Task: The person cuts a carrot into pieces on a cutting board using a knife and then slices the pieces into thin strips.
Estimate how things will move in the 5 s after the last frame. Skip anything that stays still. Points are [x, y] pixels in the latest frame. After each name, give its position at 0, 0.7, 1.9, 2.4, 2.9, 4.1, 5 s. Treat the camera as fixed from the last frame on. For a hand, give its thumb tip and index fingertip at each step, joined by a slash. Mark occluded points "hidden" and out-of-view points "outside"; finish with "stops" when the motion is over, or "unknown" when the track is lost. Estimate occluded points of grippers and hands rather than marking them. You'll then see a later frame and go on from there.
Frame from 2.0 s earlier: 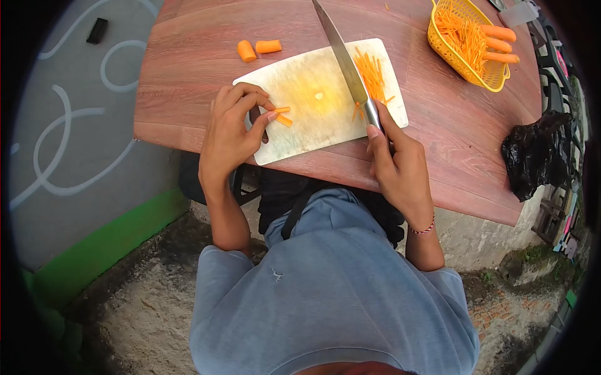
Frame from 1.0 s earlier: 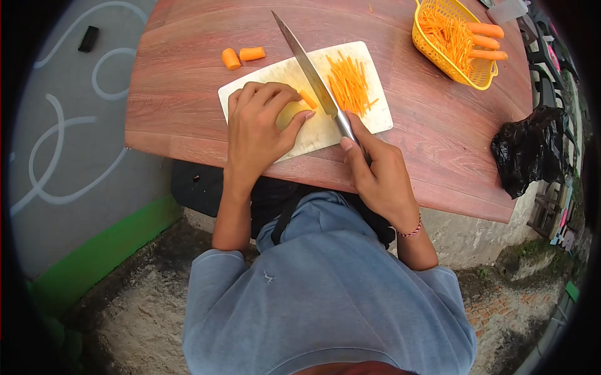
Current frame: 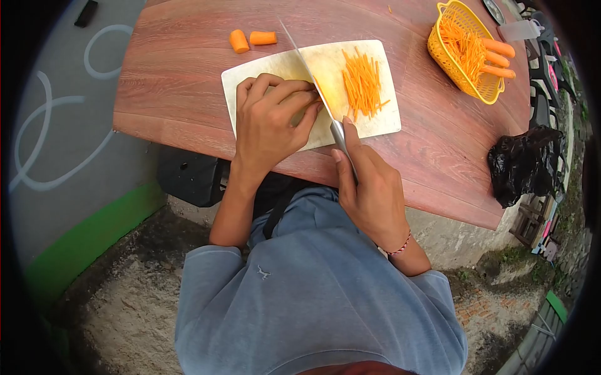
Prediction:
large steel kitchen knife: [324, 101] [336, 82] [329, 85] [324, 89] [316, 82] [321, 86] [329, 78]
right hand: [334, 157]/[345, 116] [350, 136]/[353, 112] [346, 139]/[351, 111] [342, 145]/[347, 116] [326, 135]/[340, 104] [336, 145]/[346, 115] [343, 133]/[348, 105]

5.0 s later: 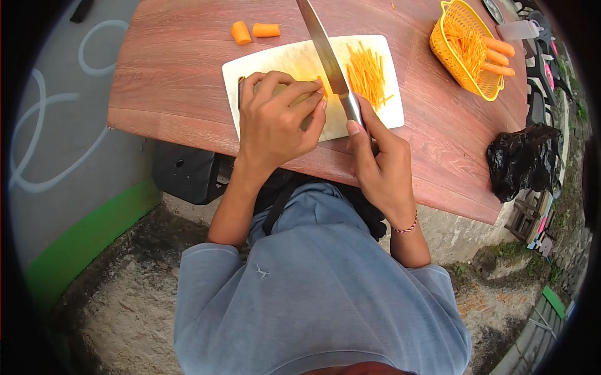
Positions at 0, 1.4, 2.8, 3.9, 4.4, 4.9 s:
large steel kitchen knife: [335, 71] [346, 68] [388, 74] [332, 94] [328, 93] [317, 89]
thin carrot slice: hidden hidden [274, 108] [312, 95] [302, 95] [306, 92]
left hand: [320, 104]/[318, 96] [322, 104]/[323, 94] [288, 107]/[276, 77] [305, 103]/[309, 88] [295, 105]/[295, 86] [300, 103]/[301, 87]
right hand: [349, 127]/[354, 99] [360, 123]/[362, 98] [393, 132]/[394, 103] [356, 155]/[357, 129] [354, 154]/[354, 127] [341, 143]/[341, 116]

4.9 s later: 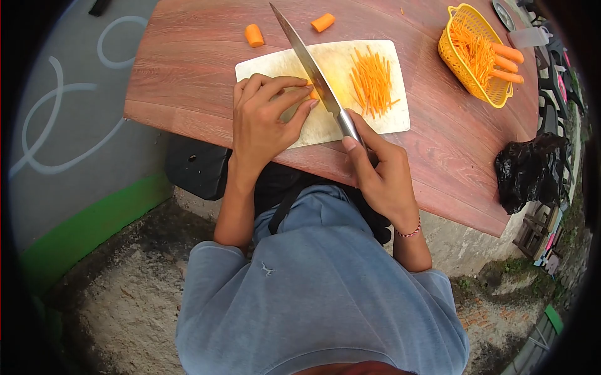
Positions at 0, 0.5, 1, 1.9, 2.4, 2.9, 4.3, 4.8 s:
large steel kitchen knife: [324, 90] [321, 90] [313, 87] [319, 87] [316, 91] [331, 80] [310, 84] [324, 80]
right hand: [345, 144]/[347, 118] [340, 149]/[345, 121] [329, 154]/[340, 116] [339, 143]/[344, 113] [331, 153]/[339, 118] [348, 128]/[352, 103] [325, 148]/[336, 112] [338, 127]/[346, 102]

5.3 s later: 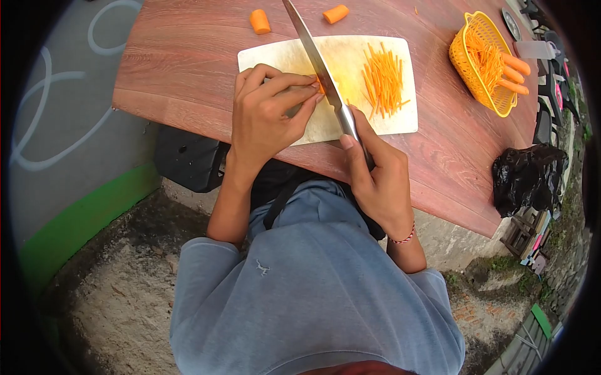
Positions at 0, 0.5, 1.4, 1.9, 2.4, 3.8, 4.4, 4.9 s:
large steel kitchen knife: [329, 84] [318, 69] [329, 87] [321, 66] [331, 82] [351, 74] [367, 89] [367, 89]
left hand: [313, 97]/[313, 90] [313, 97]/[316, 90] [314, 100]/[314, 93] [315, 100]/[314, 94] [310, 99]/[315, 90] [314, 101]/[318, 88] [303, 92]/[312, 78] [306, 91]/[317, 78]
right hand: [344, 142]/[350, 109] [331, 123]/[341, 90] [343, 144]/[348, 114] [337, 117]/[344, 90] [348, 137]/[352, 108] [367, 131]/[369, 107] [379, 152]/[383, 127] [378, 152]/[385, 127]

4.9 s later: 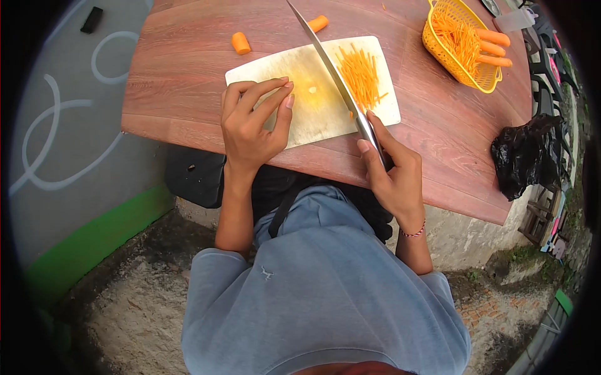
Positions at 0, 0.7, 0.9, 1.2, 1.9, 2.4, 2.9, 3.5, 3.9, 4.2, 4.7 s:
large steel kitchen knife: [342, 88] [342, 90] [341, 89] [343, 86] [341, 90] [381, 83] [404, 81] [408, 82] [410, 82] [408, 80] [411, 91]
short carrot chunk: [317, 24] [317, 24] [317, 24] [317, 24] [317, 24] [317, 24] [308, 33] [296, 70] [295, 65] stops
left hand: [284, 98]/[291, 85] [336, 118]/[339, 91] [347, 127]/[345, 92] [360, 126]/[356, 87] [372, 128]/[365, 84] [301, 47]/[314, 11] [307, 33]/[314, 19] [299, 77]/[295, 63] [244, 93]/[241, 83] [256, 107]/[248, 99] [352, 82]/[358, 72]
right hand: [360, 146]/[365, 122] [369, 154]/[381, 123] [369, 154]/[380, 125] [366, 152]/[376, 123] [364, 155]/[375, 121] [391, 158]/[410, 129] [409, 140]/[420, 125] [411, 142]/[419, 126] [412, 141]/[420, 123] [411, 141]/[419, 122] [413, 145]/[420, 127]

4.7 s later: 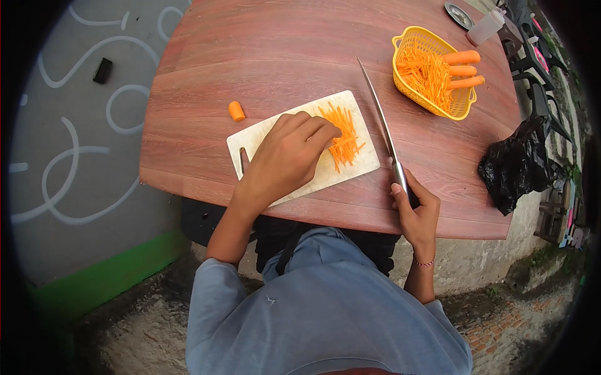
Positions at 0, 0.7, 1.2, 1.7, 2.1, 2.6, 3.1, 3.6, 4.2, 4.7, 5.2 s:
large steel kitchen knife: [387, 136] [385, 133] [320, 165] [330, 144] [316, 151] [294, 155] [293, 164] [293, 162] [287, 154] [283, 147] [301, 149]
short carrot chunk: [284, 130] [287, 131] [252, 151] [291, 141] [286, 143] [287, 144] [288, 142] [288, 141] [286, 142] stops
left hand: [325, 143]/[328, 135] [291, 135]/[296, 119] [255, 156]/[247, 144] [292, 151]/[283, 137] [283, 153]/[274, 140] [279, 153]/[273, 144] [273, 154]/[275, 147] [276, 153]/[276, 146] [275, 155]/[278, 145] [275, 150]/[275, 141] [267, 144]/[266, 128]
right hand: [392, 186]/[399, 168] [391, 187]/[398, 169] [355, 218]/[353, 193] [353, 205]/[354, 180] [339, 207]/[341, 184] [327, 213]/[324, 185] [315, 217]/[317, 188] [309, 210]/[315, 181] [299, 201]/[309, 178] [293, 187]/[302, 164] [329, 218]/[331, 184]

